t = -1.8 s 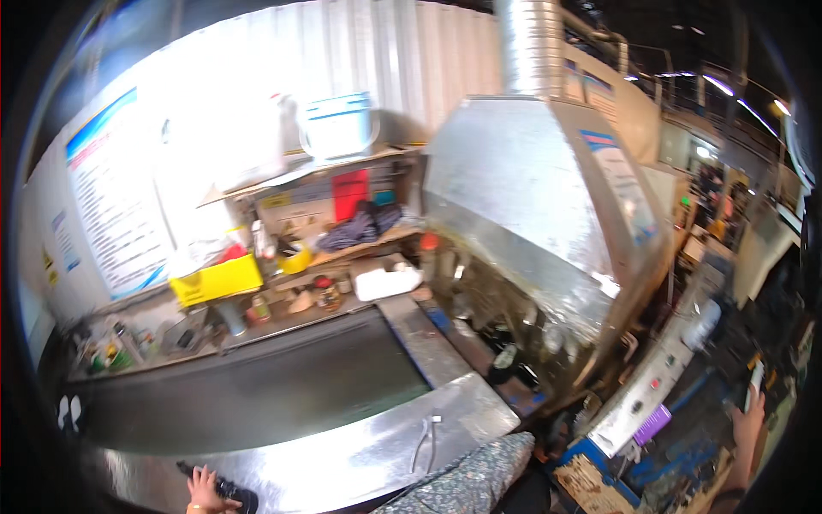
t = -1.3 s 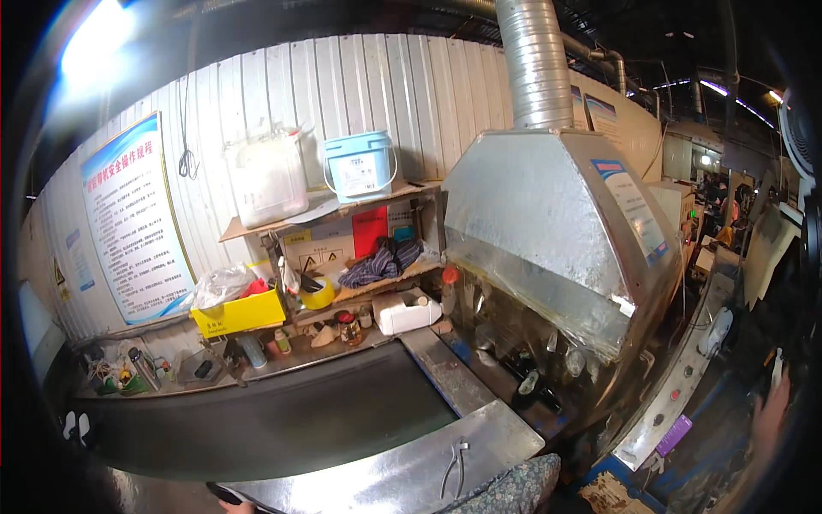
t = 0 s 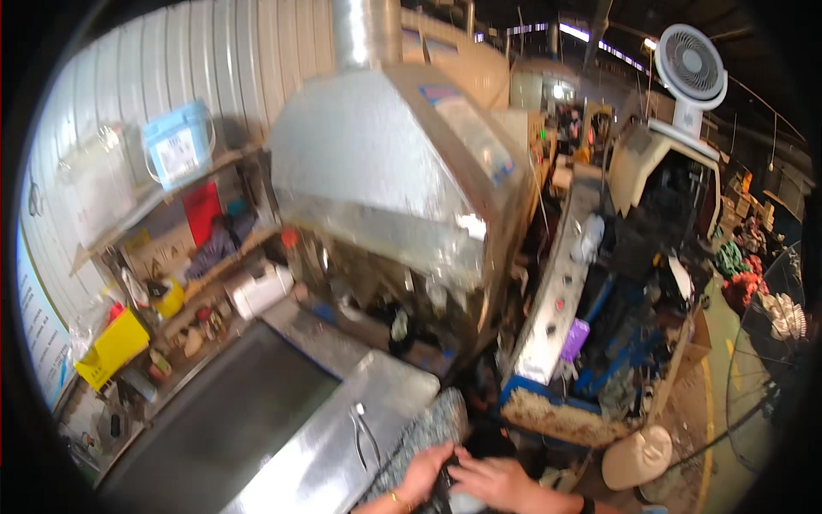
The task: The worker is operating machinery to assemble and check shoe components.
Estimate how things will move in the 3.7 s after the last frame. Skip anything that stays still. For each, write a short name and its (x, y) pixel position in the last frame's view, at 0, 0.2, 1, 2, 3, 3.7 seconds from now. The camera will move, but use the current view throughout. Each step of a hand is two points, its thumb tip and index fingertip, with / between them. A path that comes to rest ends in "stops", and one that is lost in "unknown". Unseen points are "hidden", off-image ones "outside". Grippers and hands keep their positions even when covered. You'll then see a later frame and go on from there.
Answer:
black shoe with white insole: (677, 281) (677, 281) (677, 281) (677, 281) (677, 281) (689, 304)
black shoe with white insole: (452, 488) (460, 479) (444, 487) (416, 469) (419, 479) (347, 449)
left hand: (454, 447)/(466, 449) (449, 442)/(462, 446) (433, 453)/(427, 437) (403, 437)/(395, 445) (416, 444)/(396, 426) (357, 511)/(348, 480)
right hand: (454, 493)/(452, 468) (455, 479)/(457, 462) (461, 454)/(451, 477) (426, 458)/(439, 440) (412, 410)/(397, 422) (695, 312)/(703, 287)

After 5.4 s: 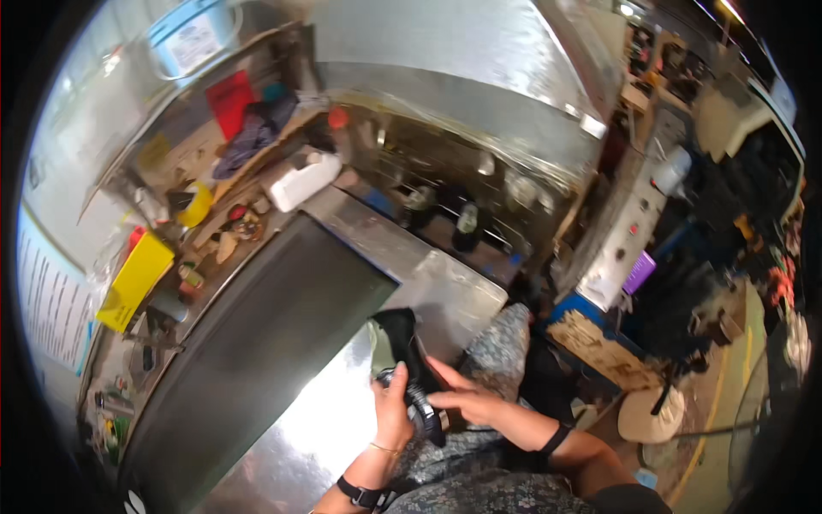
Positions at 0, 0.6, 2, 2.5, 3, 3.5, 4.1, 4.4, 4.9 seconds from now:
black shoe with white insole: (407, 373) (763, 280) hidden hidden (750, 283) stops
black shoe with white insole: hidden hidden (259, 454) (305, 398) (506, 417) (495, 416) (487, 417) (493, 413) (463, 406)
left hand: (397, 371)/(391, 364) (449, 414)/(457, 417) (303, 449)/(276, 435) (293, 387)/(270, 381) (464, 384)/(483, 368) (502, 386)/(492, 361) (486, 374)/(487, 360) (493, 369)/(493, 355) (457, 386)/(440, 380)
right hand: (428, 385)/(431, 348) (729, 320)/(748, 284) unknown

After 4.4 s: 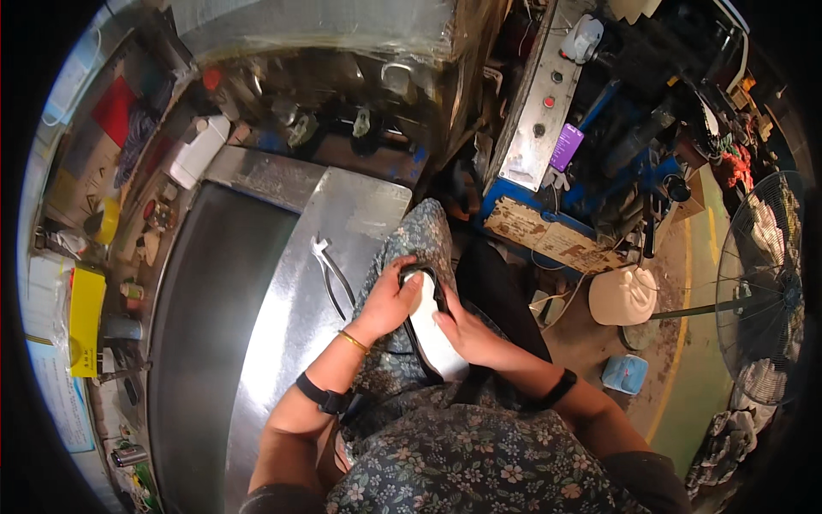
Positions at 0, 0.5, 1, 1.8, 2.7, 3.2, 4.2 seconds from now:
black shoe with white insole: (705, 131) (705, 131) (705, 131) (705, 131) (502, 227) (417, 342) (358, 118)
black shoe with white insole: (433, 324) (399, 322) (418, 318) (408, 312) (290, 322) (290, 322) (639, 154)
left hand: (417, 275)/(415, 259) (382, 302)/(367, 299) (356, 245)/(386, 276) (401, 353)/(406, 326) (395, 283)/(407, 256) (345, 337)/(319, 314) (423, 342)/(428, 323)
right hand: (437, 313)/(441, 288) (403, 316)/(423, 279) (433, 235)/(415, 251) (420, 210)/(409, 212) (499, 304)/(542, 220) (469, 340)/(452, 316) (628, 208)/(642, 165)

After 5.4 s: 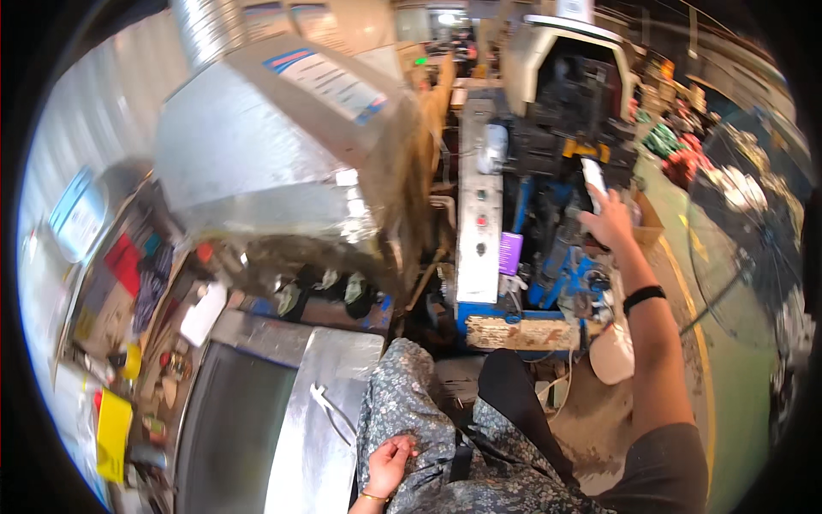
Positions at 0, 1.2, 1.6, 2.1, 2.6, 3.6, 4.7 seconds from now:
black shoe with white insole: (591, 188) (593, 157) (592, 159) (590, 156) (591, 156) (584, 196) (314, 323)
right hand: (583, 216)/(589, 184) (593, 168)/(595, 145) (592, 169)/(594, 144) (591, 160)/(593, 139) (580, 158)/(588, 139) (581, 254)/(587, 212) (323, 338)/(325, 318)

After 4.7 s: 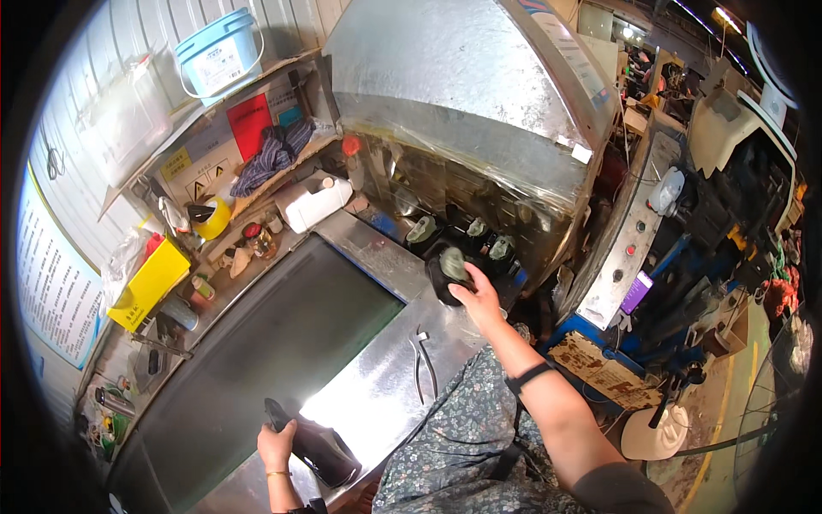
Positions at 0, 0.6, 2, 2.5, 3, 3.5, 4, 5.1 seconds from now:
black shoe with white insole: (451, 272) (432, 247) stops
black shoe with white insole: (312, 445) (337, 439) (496, 432) (491, 428) (495, 423) (458, 412) (461, 408) (596, 349)
left hand: (293, 426)/(263, 424) (343, 440)/(334, 419) (487, 365)/(496, 371) (485, 391)/(484, 374) (496, 385)/(491, 369) (446, 383)/(434, 397) (434, 386)/(442, 381) (482, 406)/(488, 398)
right hand: (453, 292)/(461, 271) (459, 399)/(452, 389) (500, 397)/(504, 384) (521, 391)/(497, 415) (504, 412)/(508, 403) (473, 406)/(487, 392) (485, 401)/(488, 387) (604, 402)/(621, 359)

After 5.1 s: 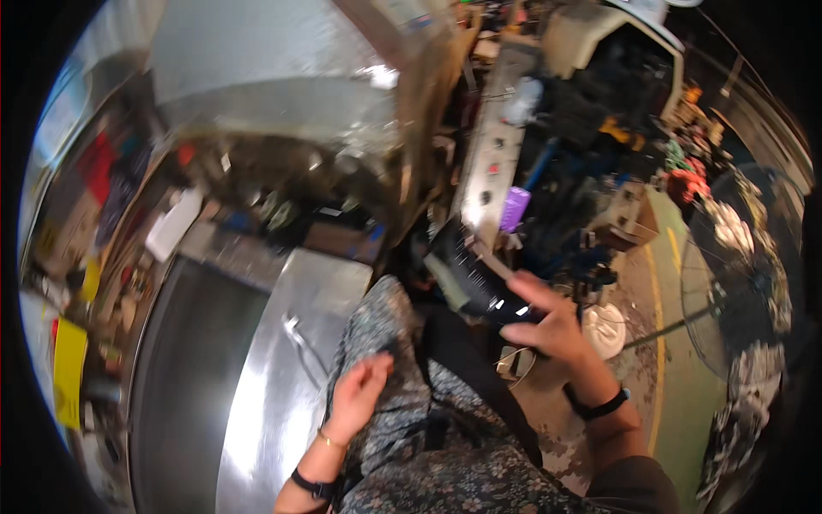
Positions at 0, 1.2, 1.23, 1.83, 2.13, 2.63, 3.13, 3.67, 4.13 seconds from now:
black shoe with white insole: (482, 279) (629, 173) (631, 173) (626, 147) (629, 140) (630, 142) stops
left hand: (381, 371)/(385, 361) (396, 383)/(398, 380) (396, 383)/(399, 379) (386, 376)/(392, 386) stops
right hand: (512, 333)/(515, 282) (615, 206)/(628, 178) (615, 203)/(628, 175) (616, 174)/(625, 149) (621, 162)/(628, 141) (622, 163)/(627, 141) (628, 164)/(635, 140) stops

